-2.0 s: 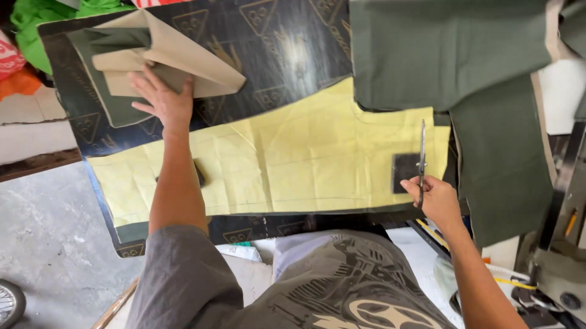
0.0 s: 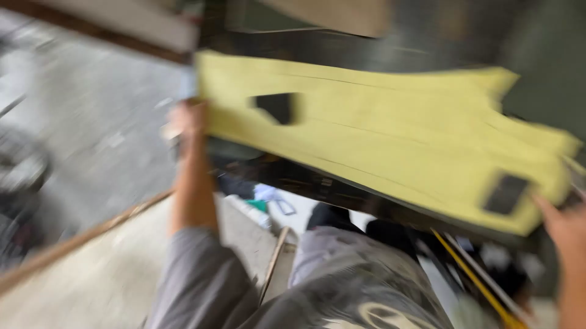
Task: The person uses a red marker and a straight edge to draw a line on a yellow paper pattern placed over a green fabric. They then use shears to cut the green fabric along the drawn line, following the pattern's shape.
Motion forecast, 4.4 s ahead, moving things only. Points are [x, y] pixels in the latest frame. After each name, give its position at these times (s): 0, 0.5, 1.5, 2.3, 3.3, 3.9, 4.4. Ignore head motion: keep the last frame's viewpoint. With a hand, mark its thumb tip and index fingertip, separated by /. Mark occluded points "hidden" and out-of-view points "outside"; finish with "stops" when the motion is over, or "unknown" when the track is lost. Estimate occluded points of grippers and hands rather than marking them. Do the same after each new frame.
metal tailor's shears: [577, 178] outside outside [585, 267] outside outside outside
green fabric panel: [366, 187] [366, 187] [366, 187] [366, 187] [518, 260] [516, 254] [514, 253]
left hand: [202, 102]/[193, 106] [400, 164]/[405, 147] [559, 220]/[578, 198] [538, 254]/[534, 260] [527, 251]/[514, 246] [521, 242]/[518, 242] [520, 243]/[514, 241]
right hand: [540, 200]/[564, 193] outside [582, 279]/[583, 277] outside outside outside outside

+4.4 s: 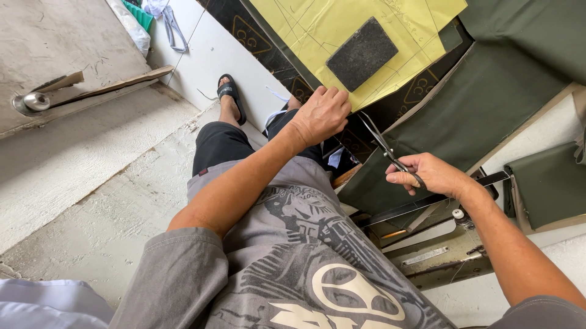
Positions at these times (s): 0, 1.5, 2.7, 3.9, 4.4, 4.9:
metal tailor's shears: [389, 152] [376, 139] [362, 125] [334, 102] [319, 89] [302, 77]
green fabric panel: [309, 79] [329, 99] [335, 103] [309, 80] [297, 67] [280, 47]
left hand: [345, 117]/[341, 110] [339, 114]/[333, 120] [341, 117]/[339, 123] [319, 94]/[322, 99] [304, 81]/[308, 84] [289, 64]/[294, 66]
right hand: [388, 180]/[389, 178] [375, 170]/[377, 160] [355, 155]/[365, 143] [327, 132]/[339, 125] [313, 120]/[326, 115] [295, 111]/[311, 107]

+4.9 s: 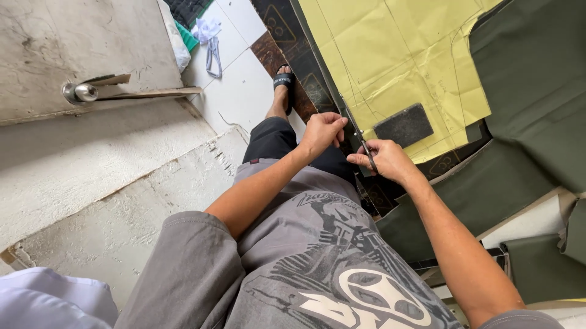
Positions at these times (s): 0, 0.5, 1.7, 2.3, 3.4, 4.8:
metal tailor's shears: [359, 134] [350, 123] [337, 98] [326, 71] [307, 32] outside
green fabric panel: [340, 105] [317, 79] [281, 3] outside outside outside
left hand: [344, 120]/[347, 123] [337, 107]/[341, 110] [324, 78]/[328, 82] [316, 79]/[321, 82] [304, 45]/[310, 51] [297, 28]/[302, 33]
right hand: [348, 161]/[359, 159] [338, 147]/[350, 148] [327, 120]/[337, 121] [313, 95]/[325, 97] [295, 57]/[308, 63] [276, 10]/[291, 20]

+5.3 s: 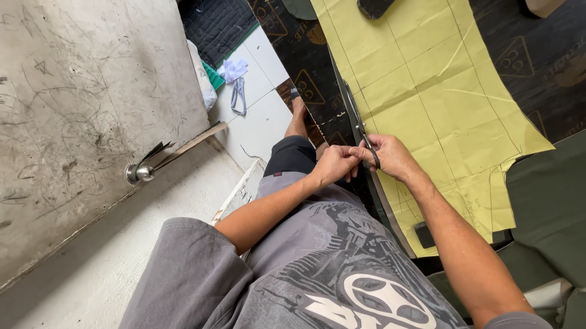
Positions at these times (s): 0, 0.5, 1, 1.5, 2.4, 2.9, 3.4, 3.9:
metal tailor's shears: [361, 127] [356, 112] [350, 97] [351, 98] [406, 169] [394, 154] [396, 151] [398, 151]
yellow paper pattern: [430, 114] [430, 114] [430, 114] [430, 114] [429, 92] [421, 88] [416, 73] [415, 78]
green fabric panel: [355, 137] [365, 160] [363, 159] [366, 158] outside stops
left hand: [359, 156]/[360, 167] [360, 157]/[363, 163] [360, 158]/[362, 164] [360, 157]/[362, 164] [310, 20]/[324, 4] outside outside outside
right hand: [350, 150]/[359, 152] [344, 136]/[355, 137] [338, 124]/[350, 126] [337, 125]/[351, 127] [376, 179]/[397, 178] [366, 161]/[382, 164] [369, 156]/[382, 159] [370, 157]/[382, 161]

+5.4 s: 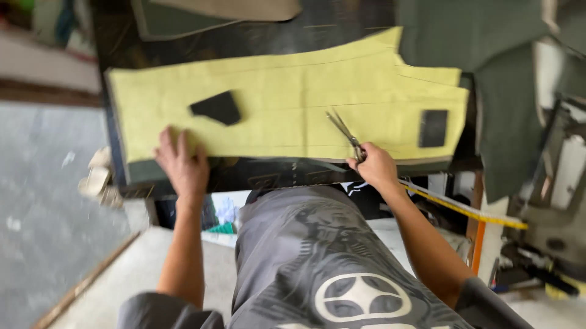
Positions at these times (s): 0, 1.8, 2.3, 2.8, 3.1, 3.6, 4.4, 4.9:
metal tailor's shears: [352, 140] hidden hidden hidden [301, 177] [264, 166] [241, 166] [239, 168]
green fabric panel: [145, 171] [145, 171] [145, 171] [145, 171] [145, 171] [145, 171] [145, 171] [171, 181]
left hand: [200, 147]/[185, 131] [159, 96]/[148, 74] [148, 82]/[151, 84] [214, 146]/[192, 132] [197, 157]/[175, 144] [205, 166]/[175, 155] [200, 171]/[169, 157] [204, 181]/[226, 181]

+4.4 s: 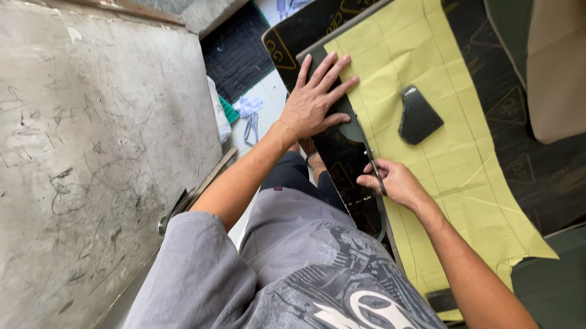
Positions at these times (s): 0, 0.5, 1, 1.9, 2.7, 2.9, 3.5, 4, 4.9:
metal tailor's shears: [371, 157] [367, 157] [367, 144] [364, 139] [355, 112] [350, 111] [345, 94] [343, 99] [341, 251]
green fabric panel: [348, 126] [330, 94] [329, 93] [333, 97] [333, 89] [331, 92] [331, 87] [316, 82] [357, 118]
left hand: [352, 119]/[357, 78] [342, 129]/[345, 146] [344, 118]/[337, 137] [347, 61]/outside [319, 69]/[293, 0] [318, 70]/[294, 4] [320, 69]/[295, 5] [304, 70]/[287, 17] [360, 88]/[359, 84]
right hand: [357, 181]/[366, 178] [358, 181]/[364, 178] [355, 168]/[364, 167] [349, 159]/[362, 161] [340, 140]/[362, 143] [337, 135]/[359, 140] [332, 120]/[353, 125] [325, 128]/[345, 129] [317, 262]/[325, 261]

